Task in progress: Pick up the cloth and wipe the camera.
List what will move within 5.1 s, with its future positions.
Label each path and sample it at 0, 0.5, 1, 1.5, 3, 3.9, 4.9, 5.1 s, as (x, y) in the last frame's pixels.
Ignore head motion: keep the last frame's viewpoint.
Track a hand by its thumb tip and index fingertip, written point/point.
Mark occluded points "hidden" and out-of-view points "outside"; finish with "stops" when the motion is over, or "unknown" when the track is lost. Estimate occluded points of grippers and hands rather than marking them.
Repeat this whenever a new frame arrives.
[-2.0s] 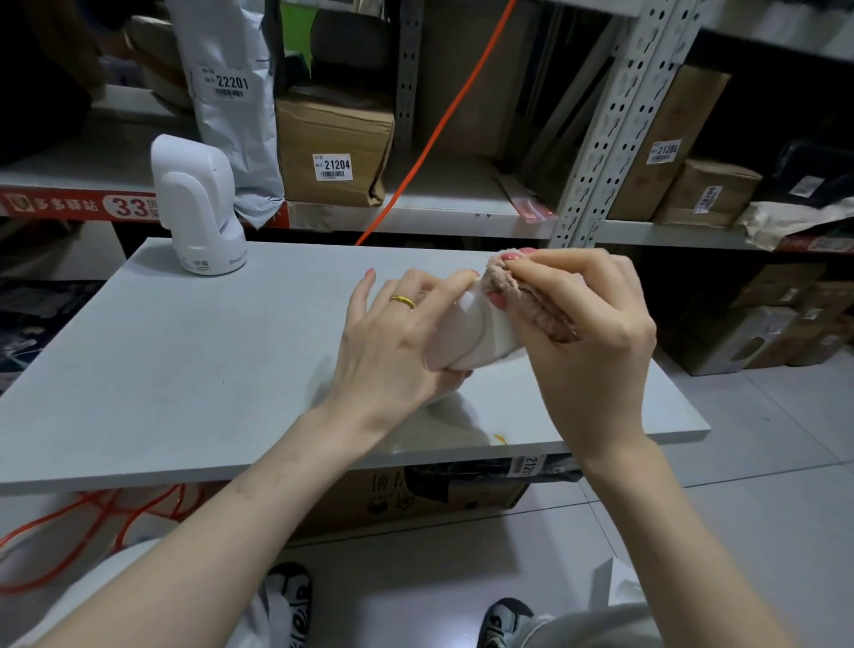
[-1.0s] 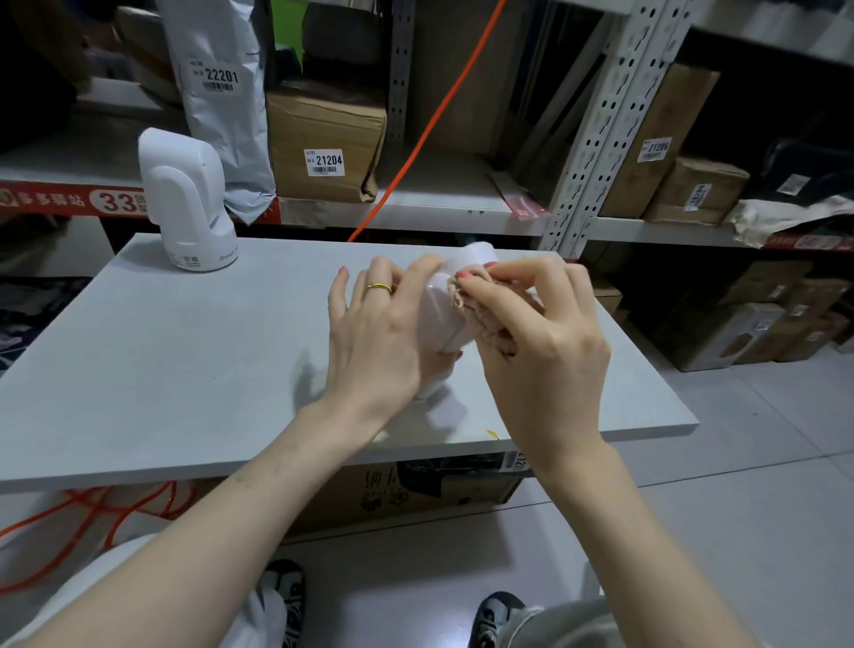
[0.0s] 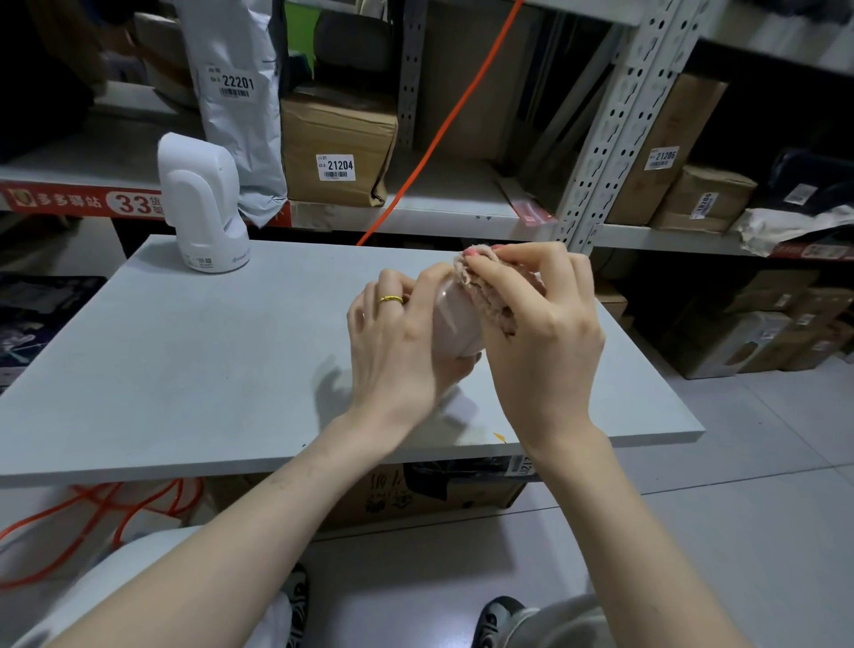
white security camera: (451, 323) (416, 308) (415, 318) stops
pinkish-beige cloth: (490, 290) (494, 302) (481, 340) (488, 350) (488, 333) (468, 342) (447, 364) (443, 370)
left hand: (470, 355)/(444, 267) (450, 326)/(385, 256) (454, 362)/(387, 275) (427, 323)/(385, 298) (417, 297)/(394, 240) (426, 289)/(394, 237) (423, 293)/(396, 241) (419, 284)/(391, 239)
right hand: (479, 267)/(475, 251) (469, 288)/(477, 263) (482, 280)/(485, 267) (487, 285)/(492, 276) (462, 315)/(470, 294) (459, 318)/(458, 315) (441, 356)/(438, 354) (442, 365)/(439, 365)

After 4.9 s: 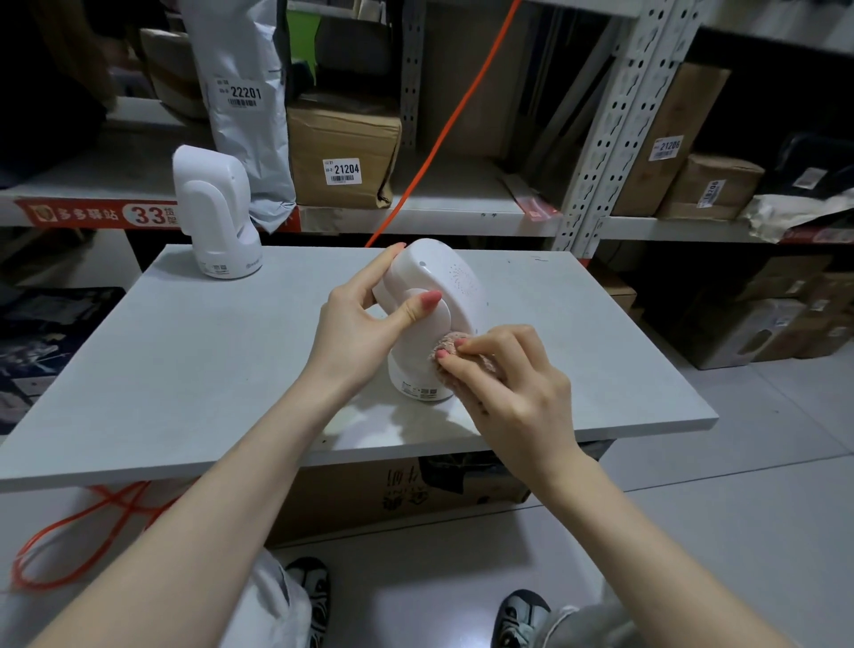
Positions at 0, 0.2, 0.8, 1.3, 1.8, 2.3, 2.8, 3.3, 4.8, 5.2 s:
white security camera: (430, 321) (425, 317) (409, 313) (396, 319) (390, 320) (381, 317) (390, 321) (392, 322) (389, 326) (394, 314)
pinkish-beige cloth: (460, 358) (457, 365) (503, 353) (463, 344) (449, 368) (437, 355) (449, 319) (459, 292) (415, 294) (420, 269)
left hand: (436, 290)/(406, 241) (431, 281)/(401, 239) (379, 258)/(392, 226) (388, 254)/(409, 249) (385, 251)/(403, 248) (368, 247)/(388, 243) (376, 254)/(398, 246) (412, 311)/(397, 240) (423, 327)/(402, 254) (422, 317)/(403, 247)
right hand: (454, 351)/(452, 349) (455, 360)/(452, 360) (496, 297)/(510, 289) (449, 301)/(457, 286) (428, 360)/(431, 332) (416, 345)/(420, 316) (434, 308)/(438, 276) (442, 268)/(450, 235) (412, 276)/(402, 253) (417, 261)/(407, 233)

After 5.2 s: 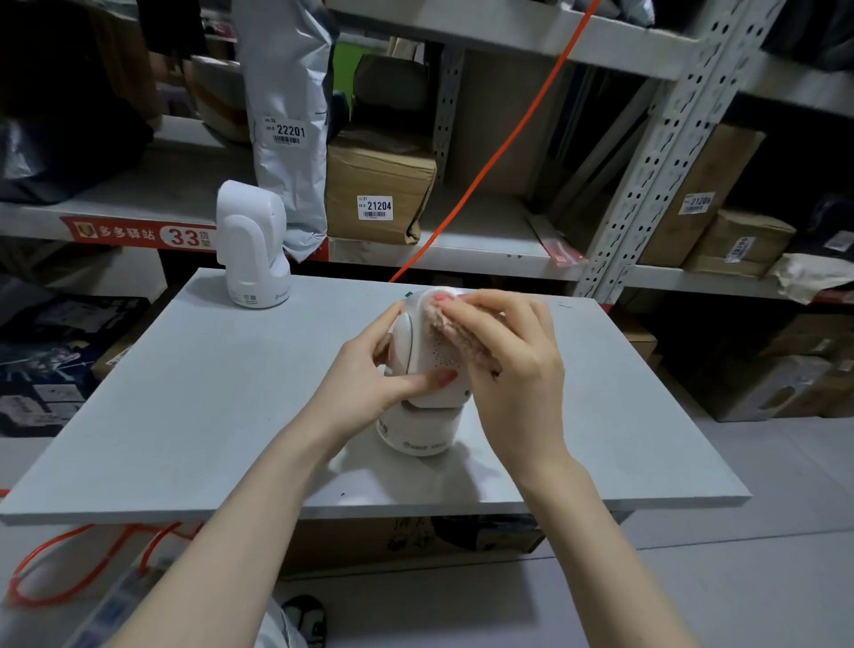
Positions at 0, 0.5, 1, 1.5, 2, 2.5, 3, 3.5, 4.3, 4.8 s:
white security camera: (426, 371) (440, 366) (443, 363) (432, 367) (433, 370) (437, 368) (432, 369) (431, 365) stops
pinkish-beige cloth: (456, 331) (485, 316) (494, 320) (481, 341) (493, 356) (479, 354) (472, 361) (464, 374) (450, 386) (474, 386)
left hand: (453, 378)/(439, 304) (468, 386)/(438, 301) (468, 377)/(457, 299) (462, 386)/(443, 284) (451, 331)/(445, 285) (435, 320)/(444, 282) (433, 319)/(440, 282) (429, 310)/(435, 282) (417, 292)/(427, 283) (414, 295)/(425, 287)
right hand: (454, 323)/(446, 295) (480, 307)/(479, 276) (484, 316)/(485, 287) (474, 334)/(472, 305) (489, 349)/(485, 317) (477, 346)/(478, 316) (467, 352)/(470, 323) (463, 366)/(463, 340) (460, 378)/(455, 353) (473, 375)/(470, 351)

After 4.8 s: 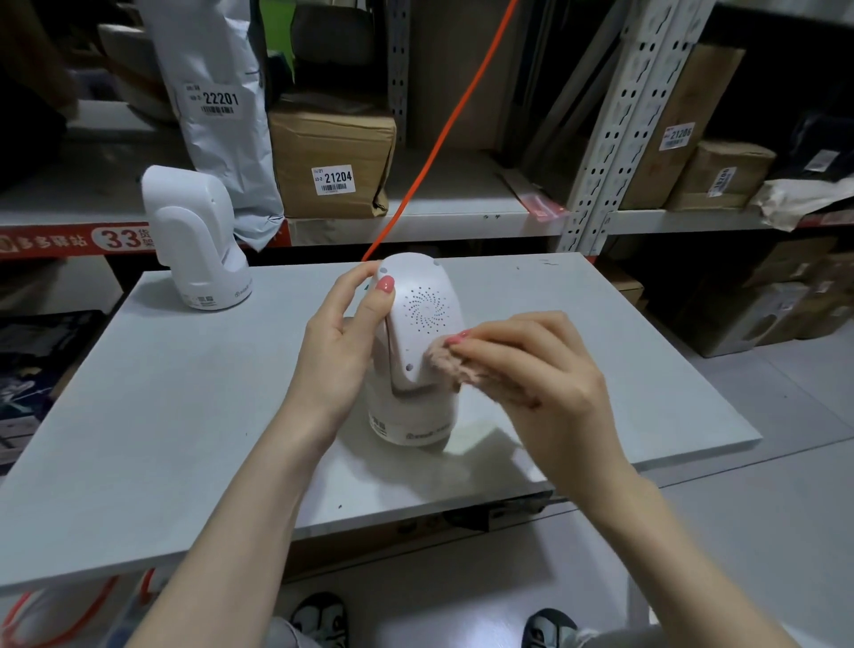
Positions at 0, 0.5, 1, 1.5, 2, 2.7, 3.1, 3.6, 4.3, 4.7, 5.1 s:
white security camera: (414, 350) (415, 357) (418, 358) (420, 358) (416, 351) (422, 379) (436, 370) (434, 367) (426, 357) stops
pinkish-beige cloth: (470, 370) (458, 356) (454, 355) (484, 353) (418, 402) (496, 382) (517, 397) (496, 364) (446, 379) (457, 353) (478, 341)
left hand: (389, 274)/(401, 264) (398, 291)/(415, 270) (404, 292)/(414, 269) (400, 294)/(415, 267) (389, 287)/(405, 268) (418, 343)/(414, 270) (432, 314)/(443, 277) (413, 329)/(422, 287) (427, 319)/(401, 244) (430, 318)/(421, 253) (427, 326)/(416, 257)
right hand: (467, 358)/(461, 331) (457, 343)/(456, 314) (454, 337)/(450, 310) (482, 336)/(482, 309) (440, 379)/(425, 361) (486, 337)/(487, 310) (496, 350)/(518, 319) (479, 357)/(500, 321) (464, 371)/(453, 350) (463, 347)/(460, 317) (472, 331)/(477, 291)

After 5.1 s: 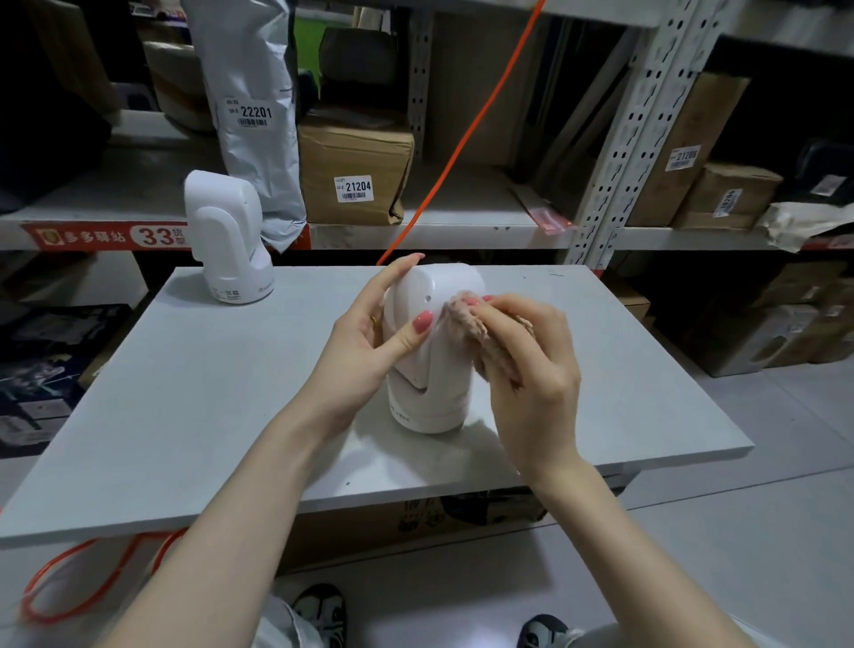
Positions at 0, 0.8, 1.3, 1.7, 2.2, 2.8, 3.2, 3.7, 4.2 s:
white security camera: (431, 347) (419, 335) (409, 330) (404, 328) (407, 328) (406, 328) (404, 327) (398, 326) (390, 324)
pinkish-beige cloth: (480, 334) (466, 357) (469, 357) (437, 368) (438, 374) (470, 358) (465, 358) (459, 370) (457, 376)
left hand: (435, 319)/(427, 257) (430, 309)/(398, 250) (410, 303)/(380, 245) (411, 298)/(372, 242) (413, 294)/(372, 237) (402, 288)/(364, 239) (400, 292)/(363, 243) (385, 287)/(350, 246) (378, 281)/(343, 251)
right hand: (475, 325)/(480, 288) (459, 352)/(458, 320) (470, 355)/(462, 321) (443, 367)/(432, 344) (446, 363)/(428, 349) (466, 351)/(453, 324) (463, 355)/(454, 326) (456, 367)/(440, 346) (454, 375)/(441, 347)

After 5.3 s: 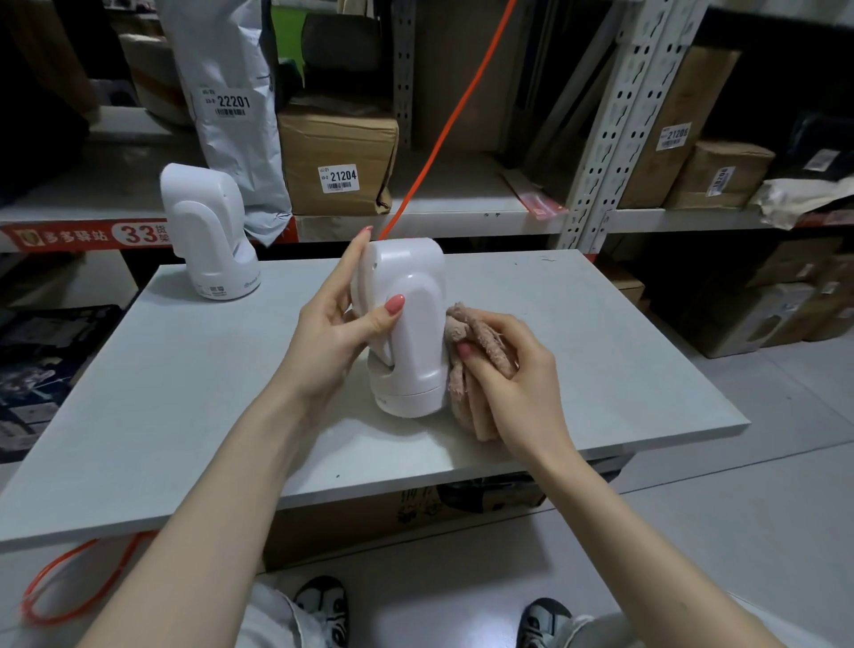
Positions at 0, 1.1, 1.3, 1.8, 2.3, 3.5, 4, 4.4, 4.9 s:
white security camera: (404, 327) (388, 319) (388, 323) (373, 317) (352, 302) (396, 302) (409, 312) (427, 320) (456, 338)
pinkish-beige cloth: (471, 371) (417, 383) (440, 365) (448, 363) (441, 348) (478, 372) (487, 369) (491, 366) (518, 341)
left hand: (409, 305)/(374, 227) (413, 322)/(362, 232) (412, 315)/(360, 236) (393, 307)/(330, 237) (360, 277)/(293, 246) (402, 284)/(332, 237) (416, 296)/(348, 234) (441, 318)/(382, 233) (467, 311)/(434, 233)
right hand: (459, 344)/(456, 312) (400, 379)/(397, 346) (427, 367)/(421, 333) (437, 357)/(428, 329) (436, 352)/(425, 310) (477, 339)/(465, 309) (480, 338)/(469, 303) (489, 334)/(478, 305) (515, 310)/(513, 278)

